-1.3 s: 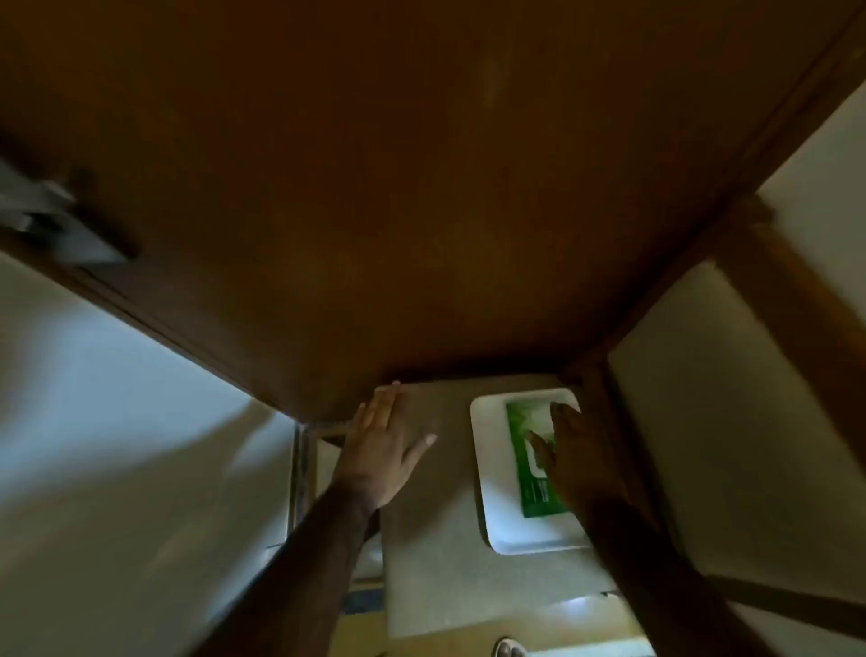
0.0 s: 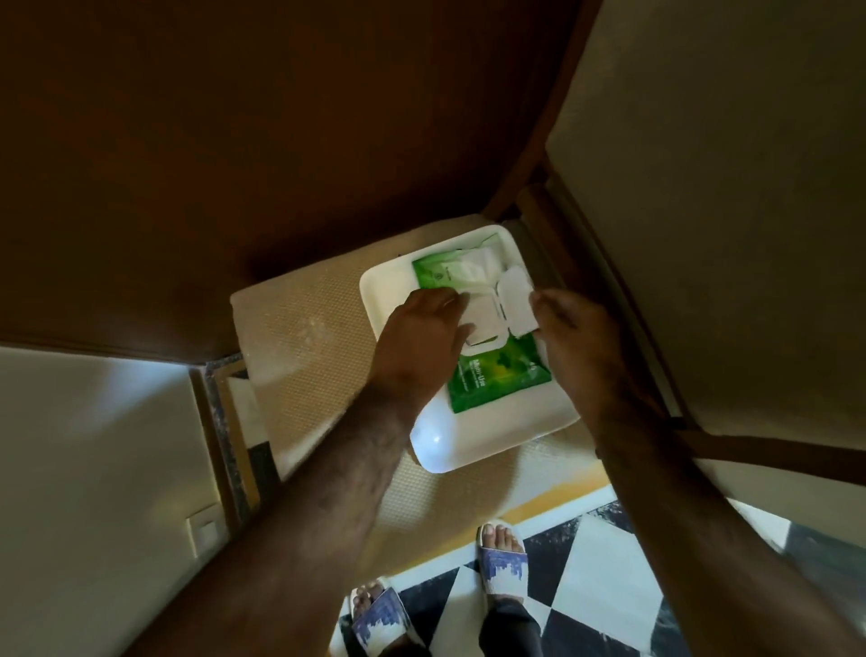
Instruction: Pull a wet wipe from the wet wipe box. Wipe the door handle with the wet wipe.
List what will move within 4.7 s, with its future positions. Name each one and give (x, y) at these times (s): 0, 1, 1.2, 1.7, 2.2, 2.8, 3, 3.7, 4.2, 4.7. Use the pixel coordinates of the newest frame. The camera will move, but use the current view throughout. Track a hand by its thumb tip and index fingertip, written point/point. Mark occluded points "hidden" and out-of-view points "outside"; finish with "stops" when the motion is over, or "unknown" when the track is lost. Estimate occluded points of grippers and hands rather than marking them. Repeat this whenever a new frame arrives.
white wet wipe: hidden (376, 299) (344, 305) hidden hidden hidden hidden hidden hidden hidden
green wet wipe pack with flip lid: (482, 325) (443, 349) hidden hidden hidden hidden hidden hidden hidden hidden
left hand: (467, 328)/(459, 297) (366, 312)/(361, 302) (325, 326)/(327, 307) unknown
right hand: (530, 293)/(525, 289) (454, 359)/(471, 330) (374, 322)/(365, 317) unknown

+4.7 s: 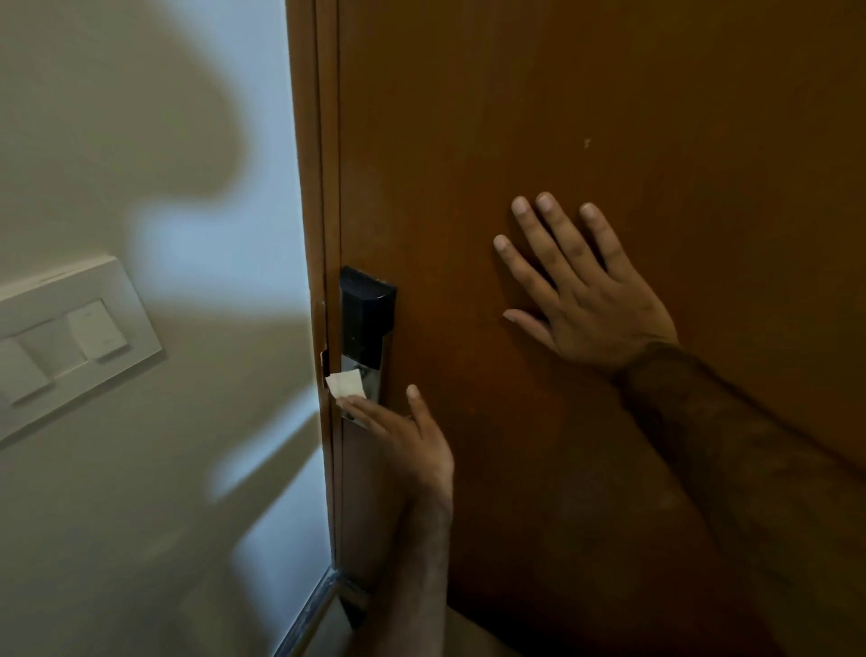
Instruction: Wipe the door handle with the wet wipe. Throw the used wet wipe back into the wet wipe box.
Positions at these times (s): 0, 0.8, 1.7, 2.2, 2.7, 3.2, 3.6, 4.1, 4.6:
white wet wipe: (345, 386) (343, 382) (360, 399) (383, 428) (387, 492) (418, 530) (443, 569) outside outside
left hand: (414, 387)/(348, 393) (411, 385)/(345, 387) (428, 394)/(360, 397) (383, 428)/(372, 421) (382, 491)/(372, 484) (413, 521)/(416, 501) (415, 557)/(437, 549) outside outside
right hand: (509, 307)/(505, 224) (510, 307)/(506, 225) (510, 307)/(508, 223) (510, 306)/(508, 224) (511, 307)/(512, 222) (425, 528)/(425, 520) (458, 558)/(450, 537) outside outside

